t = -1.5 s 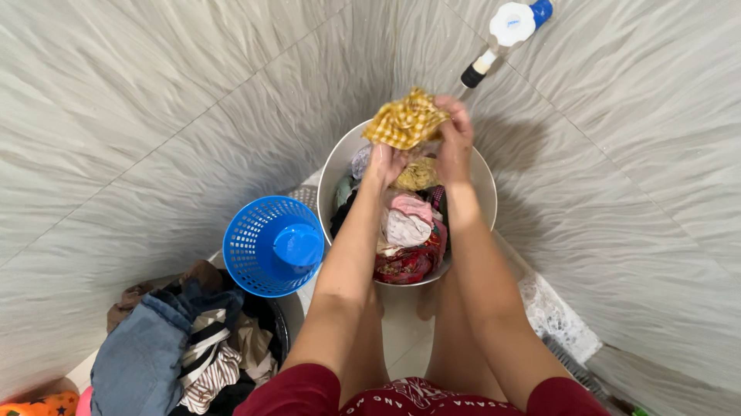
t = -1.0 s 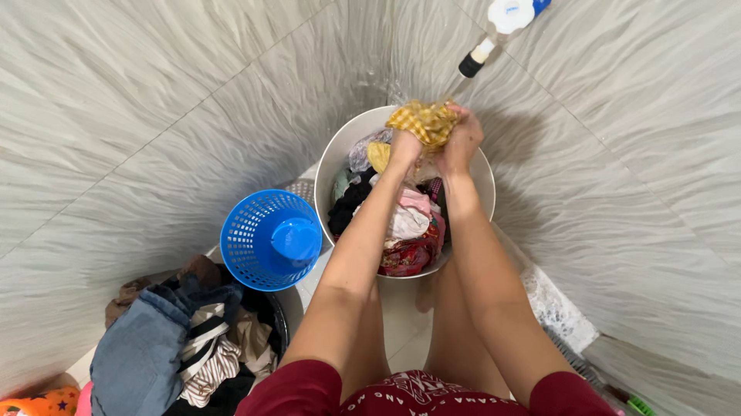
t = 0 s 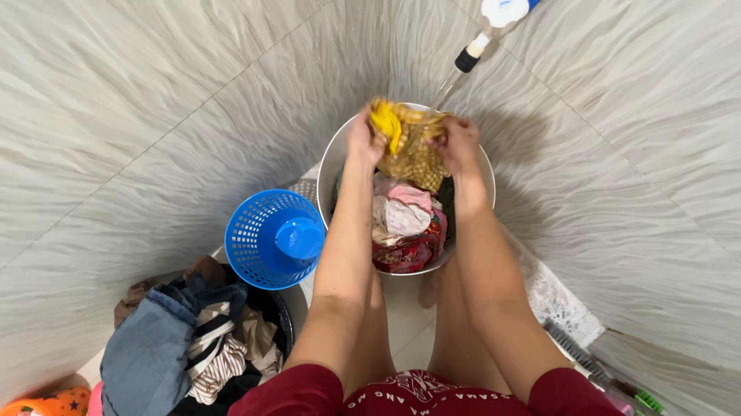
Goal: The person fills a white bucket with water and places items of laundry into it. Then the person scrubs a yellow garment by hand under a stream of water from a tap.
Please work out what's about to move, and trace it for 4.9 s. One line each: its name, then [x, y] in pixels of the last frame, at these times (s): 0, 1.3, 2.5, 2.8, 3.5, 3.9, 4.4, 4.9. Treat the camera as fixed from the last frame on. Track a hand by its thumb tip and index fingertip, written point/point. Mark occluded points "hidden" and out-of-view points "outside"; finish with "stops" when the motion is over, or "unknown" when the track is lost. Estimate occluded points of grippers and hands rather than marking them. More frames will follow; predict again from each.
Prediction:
yellow checkered garment: [411, 141] [409, 117] [415, 160] [417, 155] [418, 161] [423, 134] [414, 142] [422, 123]
left hand: [370, 106]/[379, 100] [399, 113]/[411, 104] [384, 123]/[379, 135] [411, 114]/[400, 124] [421, 122]/[423, 126] [397, 133]/[393, 131] [331, 119]/[322, 121] [426, 152]/[399, 102]
right hand: [447, 117]/[450, 115] [397, 123]/[412, 104] [449, 130]/[451, 132] [439, 137]/[437, 141] [421, 144]/[421, 132] [443, 102]/[434, 85] [516, 100]/[509, 94] [456, 83]/[449, 67]

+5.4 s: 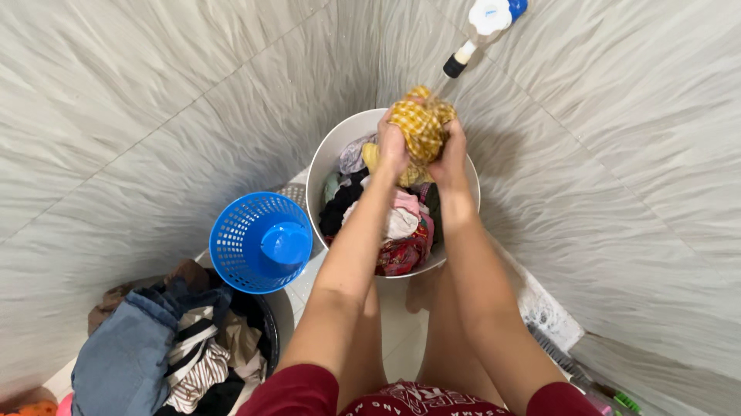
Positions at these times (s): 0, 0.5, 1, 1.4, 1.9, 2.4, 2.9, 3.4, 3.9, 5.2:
yellow checkered garment: [421, 125] [415, 127] [387, 160] [362, 157] [404, 145] [418, 157] [408, 154] [406, 149] [404, 166] [425, 147]
left hand: [404, 114]/[413, 102] [396, 121]/[402, 114] [380, 154]/[374, 129] [417, 130]/[404, 113] [387, 124]/[386, 109] [416, 115]/[425, 101] [387, 139]/[392, 126] [361, 147]/[367, 126] [381, 122]/[382, 119] [425, 122]/[433, 92]
right hand: [443, 121]/[431, 106] [437, 124]/[429, 115] [412, 138]/[415, 138] [414, 118]/[408, 110] [481, 113]/[475, 103] [476, 116]/[476, 106] [441, 119]/[463, 94] [477, 104]/[478, 92] [427, 133]/[438, 113] [459, 156]/[456, 151]

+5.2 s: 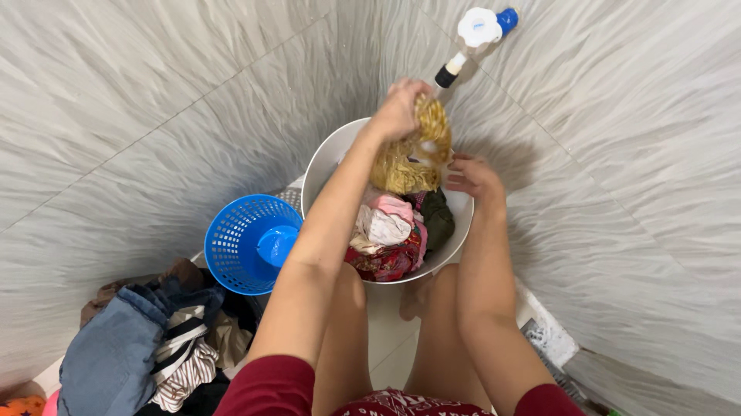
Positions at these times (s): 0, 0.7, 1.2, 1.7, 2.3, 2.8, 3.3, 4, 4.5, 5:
yellow checkered garment: [419, 144] [402, 131] [404, 143] [410, 133] [421, 136] [409, 135] [429, 147] [422, 136] [419, 137] [413, 127]
left hand: [420, 120]/[428, 92] [383, 122]/[375, 121] [395, 132]/[408, 134] [413, 146]/[418, 120] [411, 148]/[412, 138] [394, 150]/[409, 150] [416, 162]/[442, 125] [445, 120]/[431, 109] [419, 138]/[424, 114] [405, 112]/[398, 108]
right hand: [453, 157]/[452, 152] [433, 110]/[414, 107] [424, 114]/[419, 115] [439, 143]/[436, 152] [447, 120]/[428, 116] [441, 105]/[411, 105] [445, 132]/[427, 126] [417, 130]/[401, 132] [430, 125]/[410, 121] [446, 106]/[438, 111]

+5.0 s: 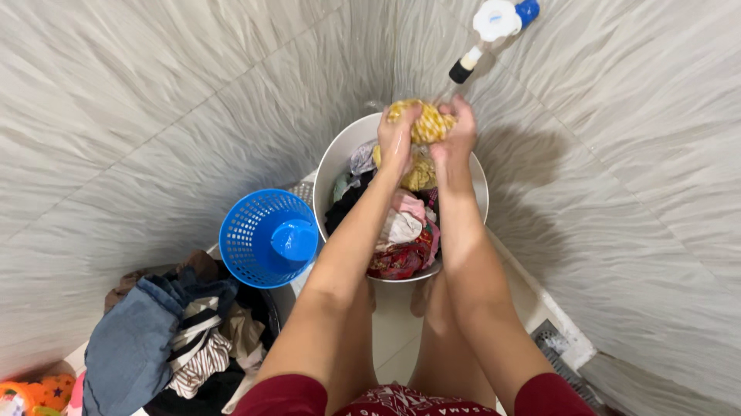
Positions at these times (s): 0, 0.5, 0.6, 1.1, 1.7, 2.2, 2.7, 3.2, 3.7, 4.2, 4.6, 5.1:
yellow checkered garment: [425, 121] [438, 135] [442, 133] [426, 144] [430, 127] [426, 131] [437, 151] [427, 130] [433, 128] [431, 130] [411, 128] [413, 141]
left hand: [417, 106]/[410, 101] [429, 116]/[434, 121] [437, 111]/[433, 116] [431, 130]/[440, 108] [419, 135]/[409, 126] [407, 148]/[420, 150] [413, 152]/[447, 126] [432, 130]/[429, 94] [441, 120]/[428, 101] [417, 136]/[439, 115] [424, 132]/[407, 118] [413, 118]/[421, 120]
right hand: [460, 99]/[451, 104] [462, 107]/[456, 106] [475, 114]/[459, 115] [453, 122]/[435, 137] [466, 108]/[442, 104] [458, 100]/[437, 100] [454, 131]/[436, 122] [432, 127]/[415, 129] [442, 124]/[428, 122] [429, 121]/[413, 116] [435, 114]/[414, 111] [419, 121]/[419, 134]

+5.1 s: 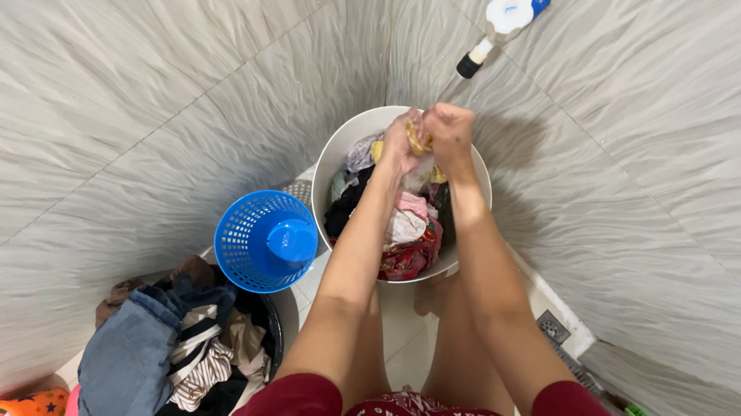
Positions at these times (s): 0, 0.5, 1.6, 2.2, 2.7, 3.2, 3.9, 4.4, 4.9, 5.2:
yellow checkered garment: [418, 139] [442, 129] [441, 124] [437, 129] [425, 129] [438, 136] [421, 125] [421, 124] [421, 148] [445, 133]
left hand: [415, 113]/[425, 115] [439, 135]/[422, 101] [417, 120]/[419, 121] [424, 155]/[452, 153] [442, 99]/[434, 83] [447, 142]/[446, 106] [439, 124]/[418, 107] [437, 123]/[430, 113] [426, 120]/[440, 120] [424, 113]/[433, 120]
right hand: [427, 118]/[427, 132] [481, 114]/[460, 119] [474, 100]/[454, 95] [454, 125]/[439, 116] [433, 125]/[405, 132] [444, 122]/[420, 123] [442, 115]/[427, 113] [441, 104]/[424, 104] [430, 119]/[427, 128] [480, 99]/[474, 113]

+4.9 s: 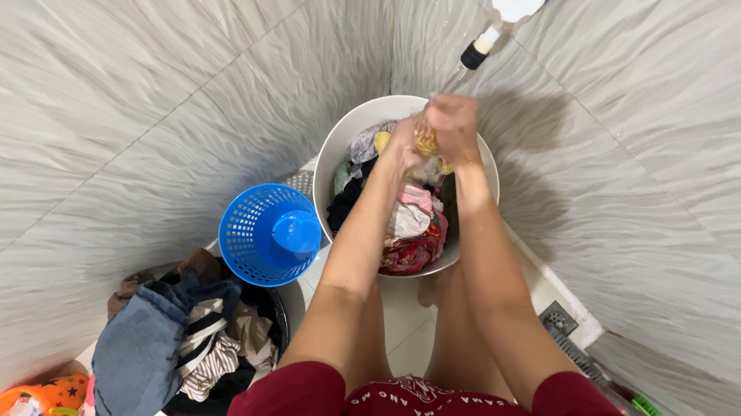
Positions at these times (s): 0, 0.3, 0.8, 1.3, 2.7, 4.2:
yellow checkered garment: [425, 141] [449, 125] [412, 117] [436, 114] [432, 113] [438, 108]
left hand: [429, 110]/[444, 110] [427, 104]/[437, 110] [431, 142]/[437, 140] [425, 124]/[414, 114] [452, 107]/[440, 102] [455, 115]/[437, 91]
right hand: [432, 111]/[430, 120] [485, 89]/[479, 104] [467, 105]/[433, 123] [458, 99]/[442, 93] [446, 105]/[428, 100] [433, 151]/[447, 104]

